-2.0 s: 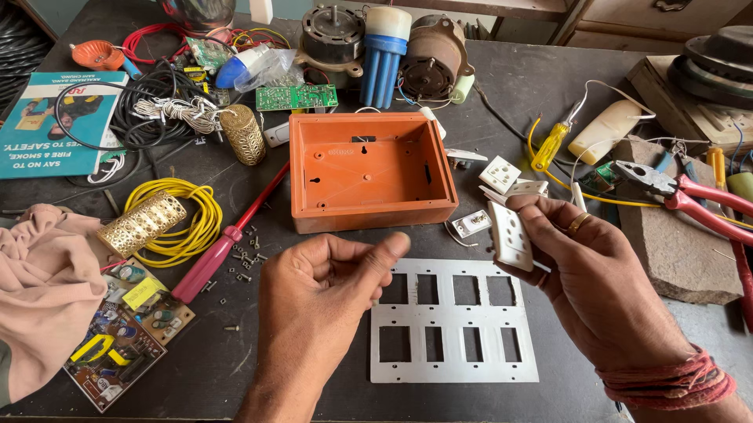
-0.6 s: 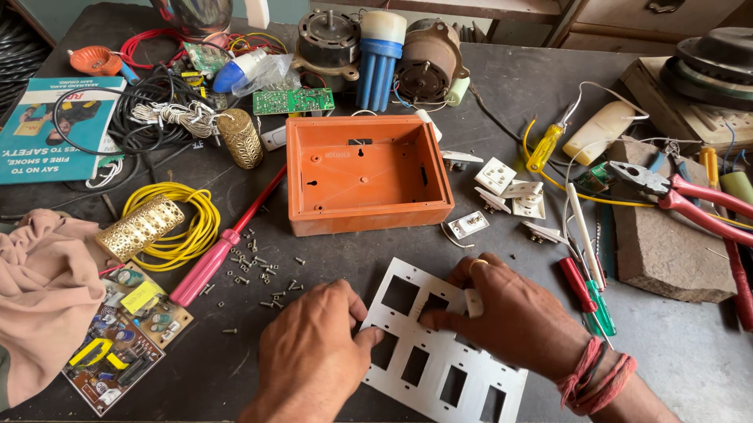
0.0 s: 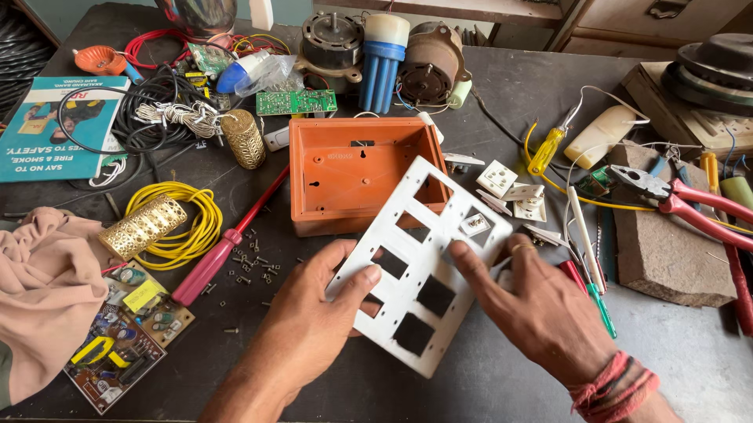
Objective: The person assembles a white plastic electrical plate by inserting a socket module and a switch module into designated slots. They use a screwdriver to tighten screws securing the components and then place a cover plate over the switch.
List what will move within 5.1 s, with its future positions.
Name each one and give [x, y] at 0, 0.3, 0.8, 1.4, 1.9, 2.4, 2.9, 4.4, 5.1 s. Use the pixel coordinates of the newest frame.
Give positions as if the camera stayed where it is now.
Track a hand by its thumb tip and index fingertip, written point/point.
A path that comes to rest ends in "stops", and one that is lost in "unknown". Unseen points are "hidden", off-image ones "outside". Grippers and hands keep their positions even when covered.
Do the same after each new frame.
white plastic plate with eight slots: [418, 266] [414, 280] [422, 286] [433, 285] stops
white five-pin socket module: [505, 280] [473, 300] [406, 343] [396, 333] [395, 330] [399, 331] [400, 325] [398, 323] [402, 332]
left hand: [378, 271]/[379, 264] [370, 271]/[378, 255] [384, 272]/[371, 245] [380, 291]/[362, 269] [386, 304]/[351, 260] [391, 300]/[366, 272] [394, 309]/[362, 263] [392, 316]/[372, 293] [381, 309]/[347, 261]
right hand: [484, 283]/[491, 253] [550, 248]/[537, 225] [404, 324]/[392, 309] [410, 310]/[403, 303] [410, 308]/[409, 292] [408, 364]/[414, 303] [409, 363]/[399, 300] [494, 263]/[498, 251] [402, 373]/[393, 303]

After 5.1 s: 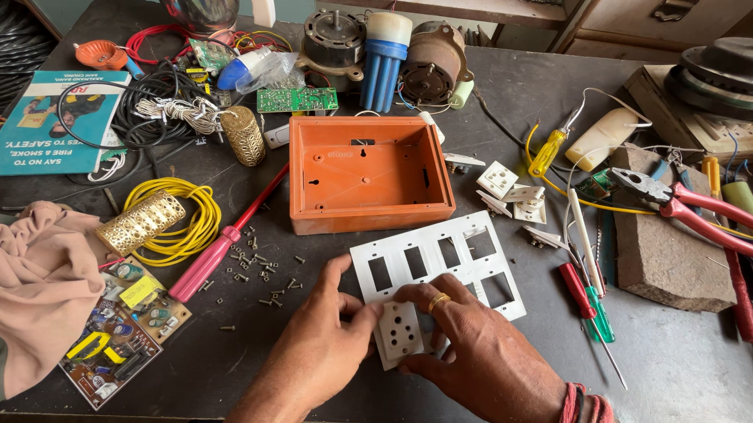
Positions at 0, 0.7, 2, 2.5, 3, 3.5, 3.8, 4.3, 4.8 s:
white plastic plate with eight slots: [438, 283] [437, 263] [440, 304] [443, 314] [447, 328] [448, 327] [451, 328] [449, 319] [449, 316]
white five-pin socket module: [400, 330] [552, 218] [484, 228] [457, 248] [406, 292] [401, 295] [398, 295] [400, 297] [465, 288]
left hand: [379, 307]/[346, 258] [375, 289]/[376, 273] [375, 280]/[373, 288] [375, 311]/[371, 296] [386, 305]/[372, 312] [386, 307]/[372, 310] [386, 317]/[372, 309] [388, 324]/[372, 305] [384, 325]/[366, 300]
right hand: [400, 371]/[392, 300] [577, 196]/[560, 211] [508, 219]/[496, 207] [486, 247]/[468, 232] [423, 276]/[412, 266] [397, 318]/[396, 259] [405, 333]/[396, 271] [400, 322]/[384, 260] [459, 282]/[445, 252]

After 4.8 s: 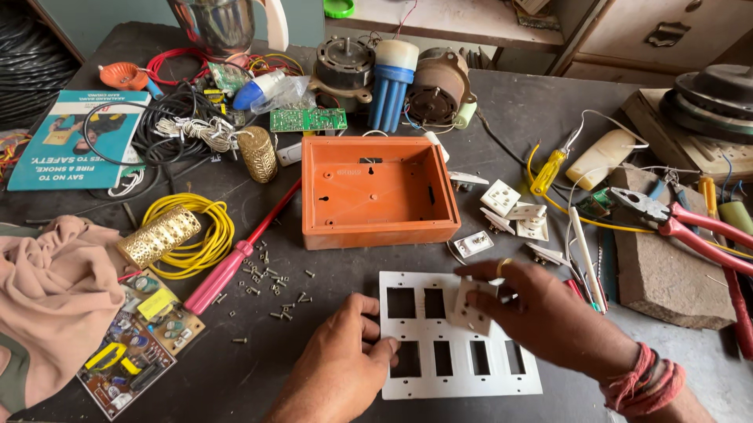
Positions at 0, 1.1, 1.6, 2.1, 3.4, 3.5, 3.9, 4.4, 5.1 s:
white five-pin socket module: [473, 305] [412, 362] [412, 357] [417, 355] stops
small metal screw: hidden hidden hidden hidden [429, 326] [423, 326] [411, 333] hidden hidden
left hand: [394, 341]/[375, 315] [405, 329]/[383, 310] [402, 349]/[383, 302] [404, 352]/[386, 340] [409, 341]/[386, 303] [407, 342]/[385, 301] [406, 344]/[387, 303] stops
right hand: [468, 300]/[454, 270] [419, 349]/[406, 326] [411, 318]/[405, 300] [321, 307]/[321, 294] [445, 335]/[434, 319] [441, 337]/[431, 324] [425, 337]/[419, 326] [417, 331]/[417, 325] [418, 328]/[409, 316]

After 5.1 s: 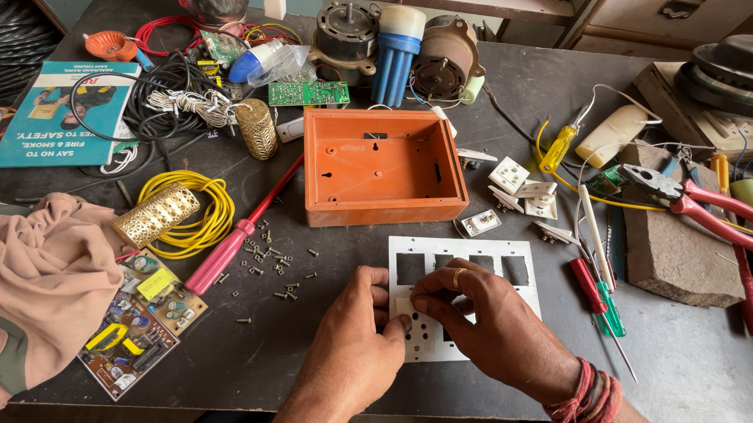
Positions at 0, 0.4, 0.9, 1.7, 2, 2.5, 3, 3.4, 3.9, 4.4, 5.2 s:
left hand: [404, 322]/[386, 285] [399, 314]/[378, 279] [400, 313]/[381, 281] [404, 320]/[382, 282] [405, 321]/[385, 283] [406, 319]/[386, 280] [402, 312]/[382, 280] [403, 307]/[384, 276] [408, 321]/[384, 271] [409, 325]/[389, 273] [401, 306]/[386, 271]
right hand: [420, 305]/[410, 293] [431, 304]/[426, 293] [428, 306]/[423, 293] [426, 306]/[425, 293] [429, 301]/[429, 291] [431, 303]/[430, 295] [425, 302]/[421, 292] [421, 303]/[414, 292] [420, 299]/[413, 286] [418, 299]/[417, 293] [426, 285]/[422, 269]

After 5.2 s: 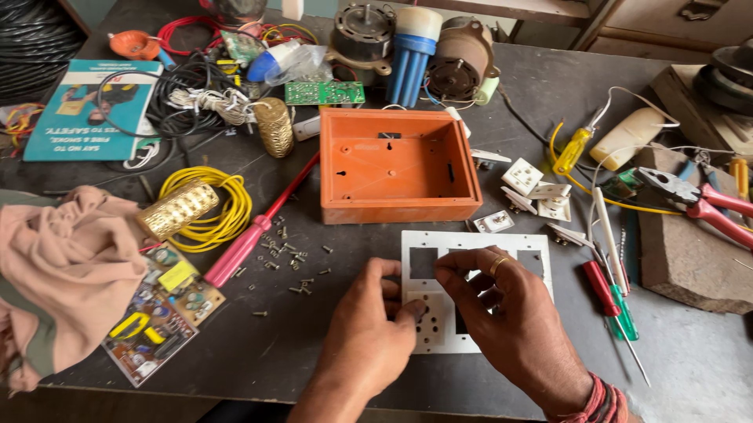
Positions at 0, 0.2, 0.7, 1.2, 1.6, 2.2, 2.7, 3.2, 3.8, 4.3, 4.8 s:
white plastic plate with eight slots: [475, 291] [476, 290] [480, 288] [480, 292] [480, 288] [476, 283] [474, 285] [474, 284] [462, 274] [486, 261] [502, 266]
white five-pin socket module: [427, 320] [429, 326] [431, 325] [433, 323] [430, 320] [425, 314] [423, 316] [424, 315] [423, 307] [437, 301] [458, 309]
left hand: [419, 303]/[404, 268] [418, 304]/[401, 283] [407, 308]/[403, 289] [422, 307]/[410, 298] [418, 322]/[414, 306] [419, 297]/[399, 266] [422, 298]/[398, 270] [421, 300]/[397, 268] [420, 285]/[389, 260] [462, 332]/[435, 288] [426, 307]/[454, 283]
right hand: [445, 283]/[440, 267] [387, 282]/[376, 267] [299, 288]/[289, 283] [321, 264]/[314, 257] [287, 288]/[283, 280] [460, 351]/[446, 337] [439, 340]/[434, 329] [435, 344]/[436, 329] [434, 364]/[433, 312] [469, 340]/[457, 307] [474, 322]/[474, 291]

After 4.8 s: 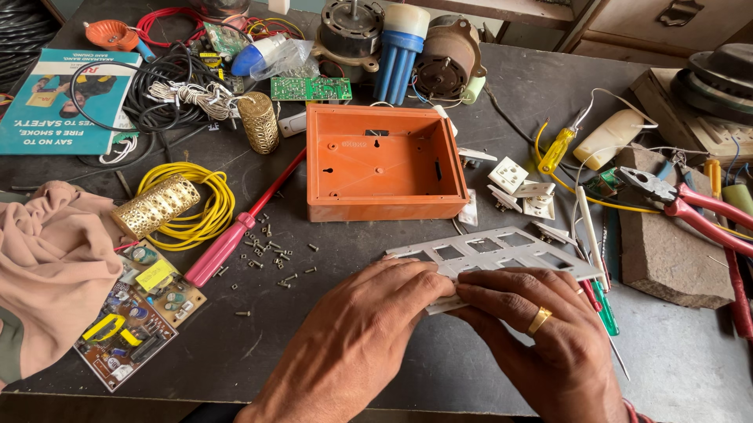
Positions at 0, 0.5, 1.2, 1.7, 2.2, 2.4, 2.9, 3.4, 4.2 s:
white plastic plate with eight slots: [488, 261] [472, 249] [479, 276] [497, 283] [499, 276] [497, 279] [494, 285] [500, 283] [492, 282]
white five-pin socket module: [445, 303] [445, 253] [440, 256] [435, 272] [437, 279] [438, 281] [439, 288] [440, 284] [440, 278]
left hand: [413, 302]/[441, 278] [433, 255]/[435, 237] [424, 245]/[430, 235] [414, 268]/[422, 269] [420, 292]/[424, 282] [430, 295]/[437, 287] [428, 270]/[424, 267] [434, 299]/[431, 274] [425, 274]/[425, 272]
right hand: [461, 316]/[461, 285] [495, 262]/[499, 227] [489, 242]/[489, 197] [468, 237]/[464, 210] [308, 252]/[302, 244] [295, 253]/[293, 247] [334, 232]/[330, 228] [307, 239]/[313, 246] [471, 306]/[468, 302]

